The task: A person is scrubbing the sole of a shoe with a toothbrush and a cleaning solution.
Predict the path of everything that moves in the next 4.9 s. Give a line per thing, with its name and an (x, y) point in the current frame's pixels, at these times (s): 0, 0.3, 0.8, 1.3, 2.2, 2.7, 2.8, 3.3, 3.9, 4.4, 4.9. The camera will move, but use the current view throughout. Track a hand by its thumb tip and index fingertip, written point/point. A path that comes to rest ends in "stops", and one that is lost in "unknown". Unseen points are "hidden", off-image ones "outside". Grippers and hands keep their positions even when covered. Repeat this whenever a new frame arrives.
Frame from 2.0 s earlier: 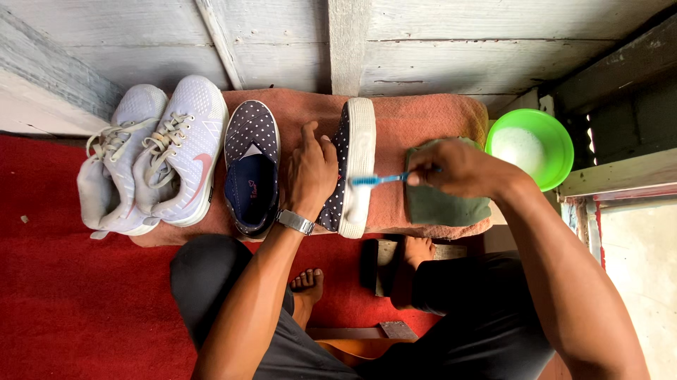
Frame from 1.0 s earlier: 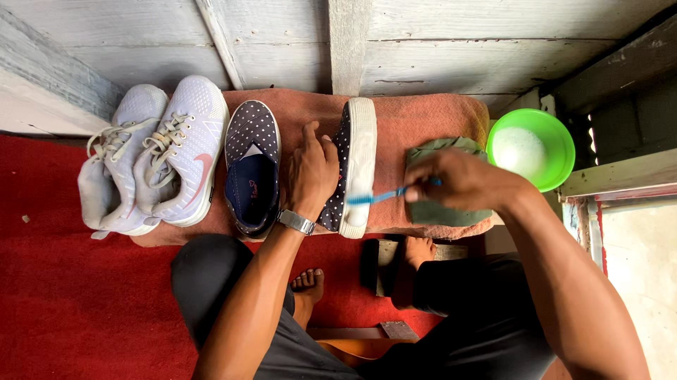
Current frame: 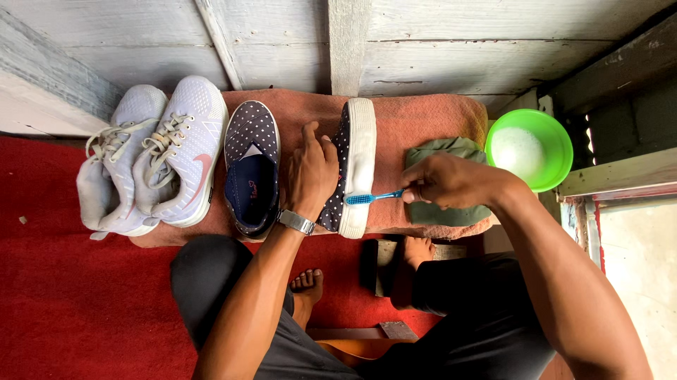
blue toothbrush: (385, 195) (384, 180) (391, 166) (382, 198) (390, 195) (396, 185) (393, 187) (383, 211) (382, 214) (386, 218) (388, 208)
right hand: (407, 192)/(398, 194) (408, 179)/(398, 181) (415, 173)/(407, 174) (407, 200)/(395, 199) (418, 192)/(404, 193) (425, 185)/(413, 185) (420, 187)/(409, 189) (405, 204)/(403, 218) (407, 208)/(403, 218) (417, 207)/(411, 223) (416, 202)/(414, 217)

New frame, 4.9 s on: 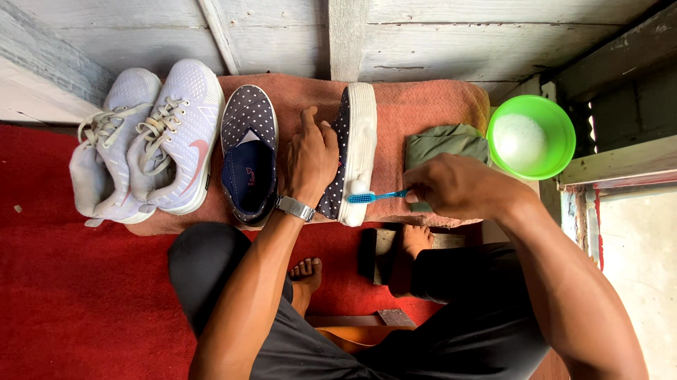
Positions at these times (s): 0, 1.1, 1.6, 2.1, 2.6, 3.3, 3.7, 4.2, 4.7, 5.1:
blue toothbrush: (387, 195) (391, 111) (391, 108) (387, 154) (392, 112) (402, 93) (396, 126) (410, 151) (388, 97) (387, 96)
right hand: (415, 189)/(414, 204) (409, 111)/(415, 118) (415, 111)/(417, 118) (415, 147)/(417, 152) (417, 115)/(416, 120) (432, 111)/(422, 119) (426, 143)/(418, 159) (424, 159)/(420, 179) (411, 99)/(409, 107) (412, 98)/(406, 96)

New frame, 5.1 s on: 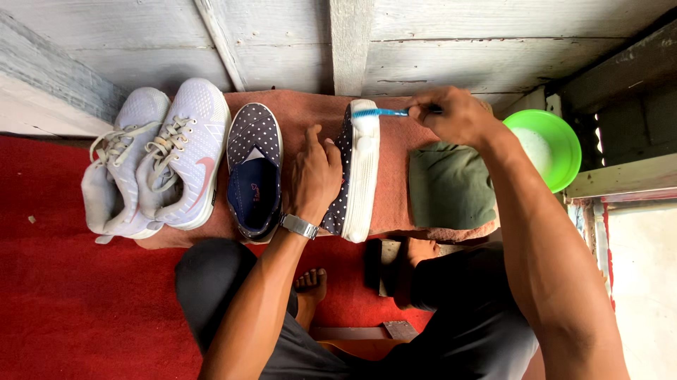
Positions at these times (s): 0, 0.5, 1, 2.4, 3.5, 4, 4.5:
blue toothbrush: (390, 112) (391, 108) (397, 99) (392, 130) (389, 153) (395, 137) (390, 153)
right hand: (415, 115)/(410, 112) (416, 110)/(406, 110) (424, 105)/(420, 114) (418, 132)/(410, 129) (415, 151)/(408, 151) (420, 141)/(415, 138) (416, 152)/(408, 151)

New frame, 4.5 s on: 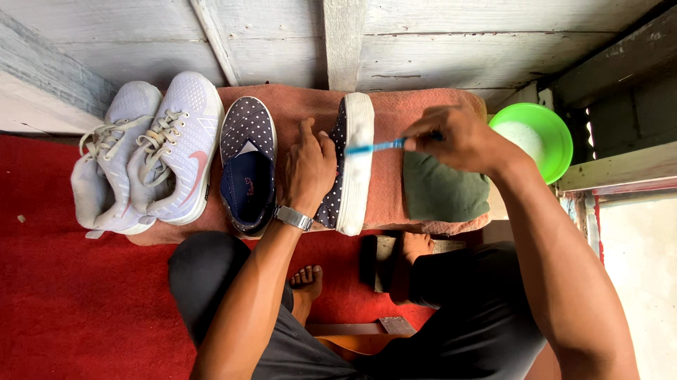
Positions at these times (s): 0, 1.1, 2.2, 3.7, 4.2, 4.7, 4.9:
blue toothbrush: (384, 146) (387, 98) (401, 121) (386, 105) (389, 106) (378, 204) (387, 228)
right hand: (410, 145)/(402, 144) (410, 102)/(405, 102) (423, 142)/(419, 152) (412, 107)/(404, 100) (416, 113)/(407, 103) (401, 197)/(387, 198) (412, 212)/(400, 221)

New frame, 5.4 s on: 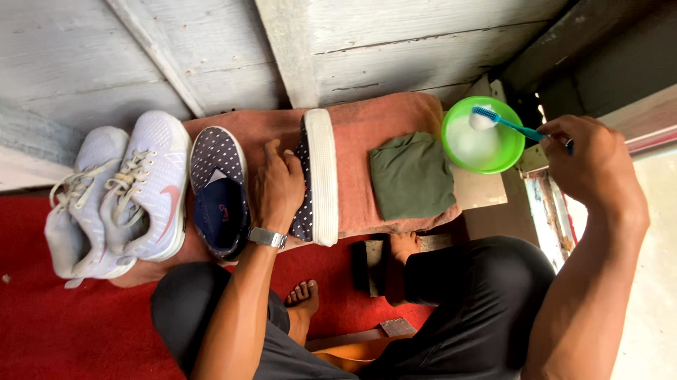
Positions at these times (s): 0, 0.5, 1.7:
blue toothbrush: (515, 127) (504, 148) (510, 143)
right hand: (551, 144)/(542, 131) (522, 162)/(524, 153) (528, 158)/(525, 152)

